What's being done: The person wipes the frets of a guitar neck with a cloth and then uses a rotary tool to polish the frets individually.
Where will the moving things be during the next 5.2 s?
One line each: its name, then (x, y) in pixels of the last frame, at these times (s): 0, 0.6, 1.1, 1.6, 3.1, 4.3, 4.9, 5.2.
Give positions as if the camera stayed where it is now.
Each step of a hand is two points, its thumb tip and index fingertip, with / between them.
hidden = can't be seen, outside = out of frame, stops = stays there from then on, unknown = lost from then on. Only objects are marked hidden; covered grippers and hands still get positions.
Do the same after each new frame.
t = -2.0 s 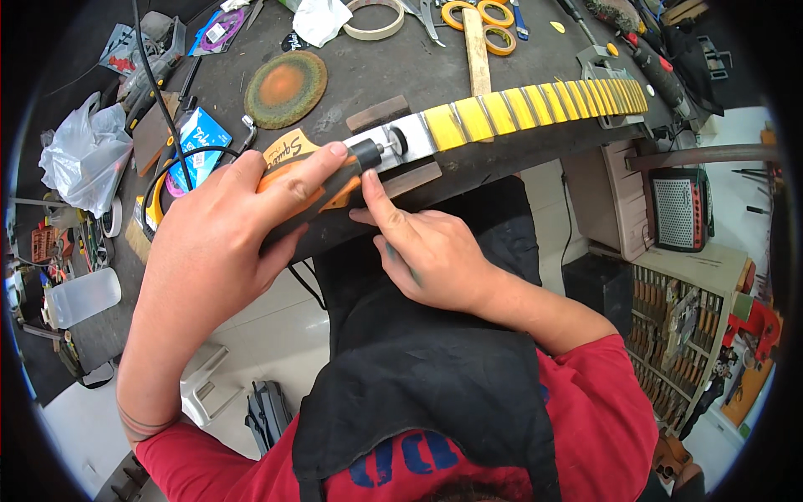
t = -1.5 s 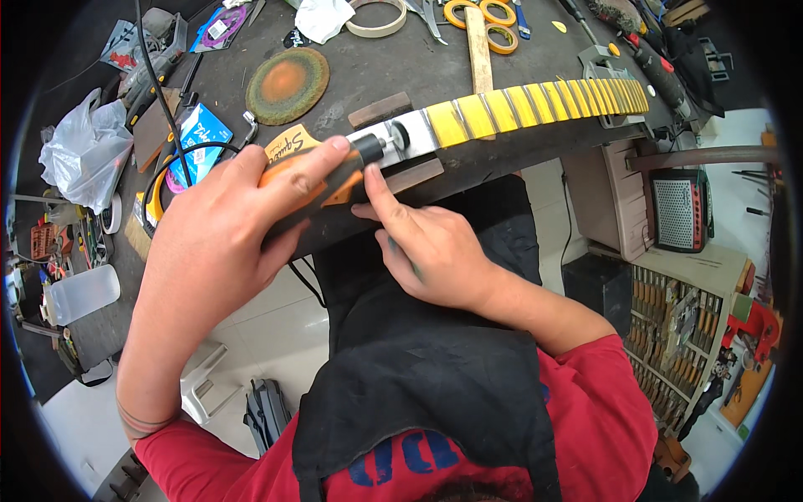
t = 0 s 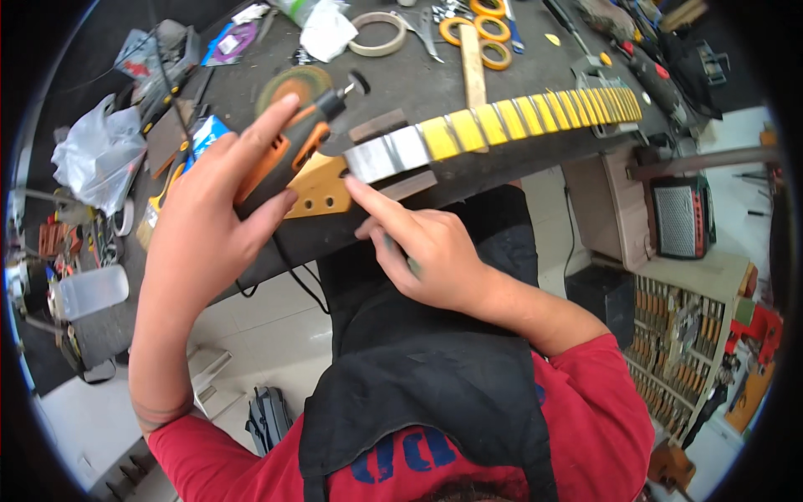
orange and gray rotary tool: (286, 153) (186, 217) (178, 238) (193, 242) (140, 132) (369, 266) (315, 199) (313, 199)
green polishing compound block: hidden hidden hidden hidden hidden (471, 231) (393, 262) (383, 258)
left hand: (276, 195)/(294, 106) (175, 203)/(160, 152) (147, 236)/(132, 191) (160, 241)/(144, 200) (158, 131)/(139, 96) (369, 304)/(400, 225) (306, 244)/(340, 156) (299, 243)/(337, 158)
right hand: (376, 238)/(352, 177) (228, 318)/(208, 253) (227, 312)/(210, 272) (240, 320)/(222, 277) unknown

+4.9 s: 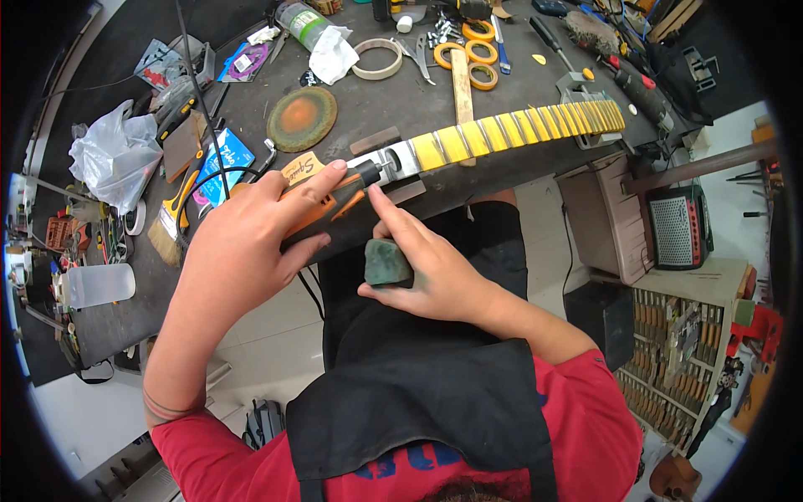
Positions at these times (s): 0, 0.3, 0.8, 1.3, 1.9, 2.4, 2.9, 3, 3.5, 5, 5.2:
left hand: (309, 245)/(341, 165) (303, 244)/(339, 168) (302, 249)/(342, 177) (300, 246)/(340, 173) (302, 246)/(336, 173) (300, 235)/(335, 161) (297, 229)/(332, 155) (300, 236)/(339, 163) (302, 239)/(339, 166) (297, 236)/(336, 162) (295, 232)/(333, 157)

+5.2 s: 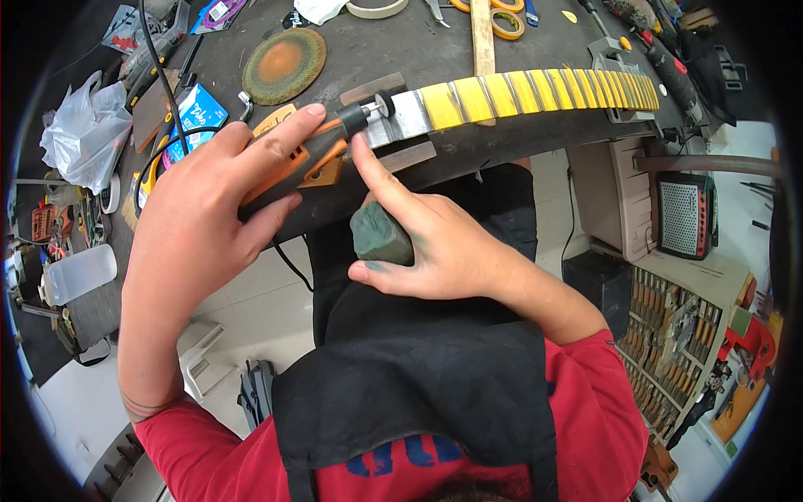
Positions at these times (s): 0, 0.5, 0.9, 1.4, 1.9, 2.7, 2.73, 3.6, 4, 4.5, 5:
orange and gray rotary tool: (296, 163) (299, 167) (311, 207) (319, 201) (300, 173) (303, 187) (303, 188) (300, 175) (294, 157) (294, 151) (298, 164)
green polishing compound block: (379, 233) (382, 240) (432, 239) (447, 207) (372, 241) (379, 259) (379, 260) (374, 250) (369, 231) (370, 222) (377, 241)
left hand: (272, 205)/(317, 110) (274, 209)/(317, 116) (283, 255)/(329, 158) (292, 250)/(337, 155) (280, 221)/(318, 126) (277, 231)/(322, 143) (277, 232)/(323, 145) (277, 221)/(318, 127) (269, 201)/(308, 106) (267, 195)/(307, 100) (270, 208)/(314, 115)
right hand: (360, 279)/(361, 134) (362, 283)/(364, 137) (399, 283)/(410, 200) (398, 250)/(424, 179) (349, 286)/(351, 147) (359, 297)/(353, 165) (360, 297)/(354, 165) (353, 295)/(352, 151) (345, 281)/(350, 126) (343, 272)/(351, 121) (352, 288)/(353, 135)

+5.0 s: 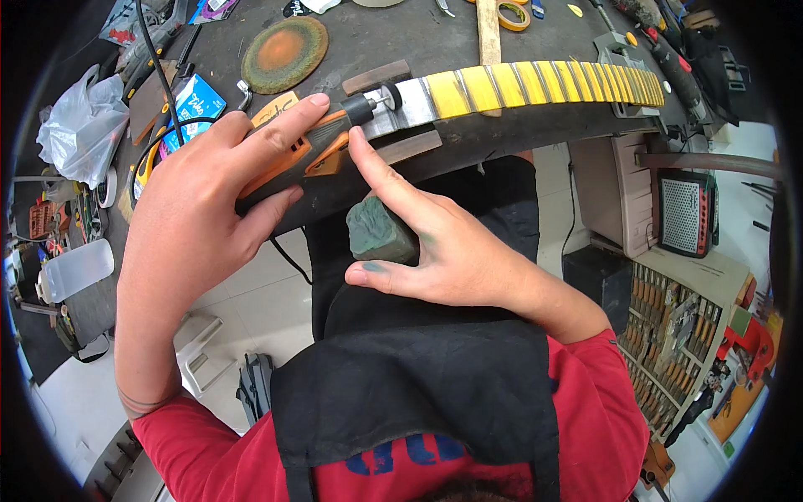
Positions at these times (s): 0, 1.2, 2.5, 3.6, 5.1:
orange and gray rotary tool: (299, 153) (174, 178) (293, 130) (124, 220) (121, 199)
green polishing compound block: (380, 232) (299, 284) (368, 218) (213, 258) (392, 8)
white wiping cloth: (320, 5) (320, 5) (320, 5) (320, 5) outside
left hand: (270, 199)/(316, 103) (182, 167)/(175, 113) (285, 163)/(311, 76) (70, 216)/(100, 161) (124, 197)/(114, 189)
right hand: (353, 280)/(356, 123) (294, 329)/(251, 233) (341, 254)/(355, 111) (192, 302)/(189, 251) outside

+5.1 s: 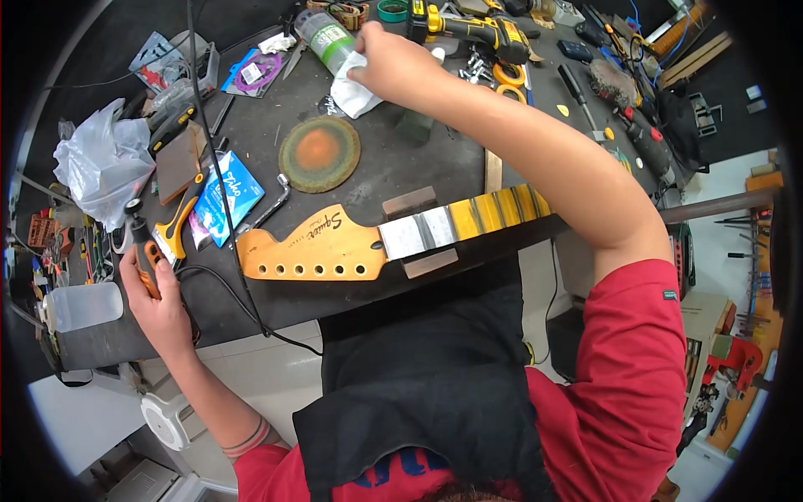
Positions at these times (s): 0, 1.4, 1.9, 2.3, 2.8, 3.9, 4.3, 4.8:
orange and gray rotary tool: (151, 261) (183, 309) (182, 313) stops
white wiping cloth: (355, 88) (430, 222) (472, 303) (476, 275) (473, 268) (476, 269) (470, 265) (469, 272)
left hand: (155, 260)/(142, 248) (174, 275)/(170, 279) (171, 279)/(169, 281) (168, 282)/(167, 283) (164, 279)/(168, 278) (163, 277)/(167, 276) stops
right hand: (351, 75)/(367, 48) (435, 254)/(425, 241) (480, 286)/(475, 280) (478, 279)/(479, 268) (478, 263)/(487, 255) (477, 255)/(490, 248) (464, 243)/(473, 239) (463, 239)/(472, 238)

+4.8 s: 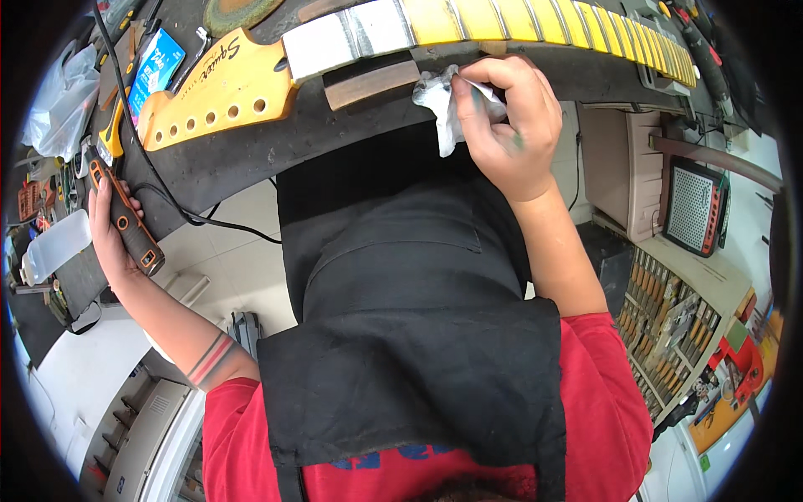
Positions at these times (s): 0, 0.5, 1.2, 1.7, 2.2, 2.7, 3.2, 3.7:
white wiping cloth: (447, 107) (443, 103) (446, 108) (449, 124) (451, 151) (457, 155) (454, 144) (449, 133)
left hand: (103, 177)/(111, 177) (103, 176)/(112, 175) (103, 179)/(111, 178) (104, 190)/(111, 181) stops
right hand: (455, 81)/(466, 76) (454, 80)/(464, 74) (453, 83)/(465, 77) (458, 96)/(462, 81) (469, 129)/(460, 117) (475, 133)/(459, 119) (469, 117)/(460, 106) (464, 107)/(461, 90)

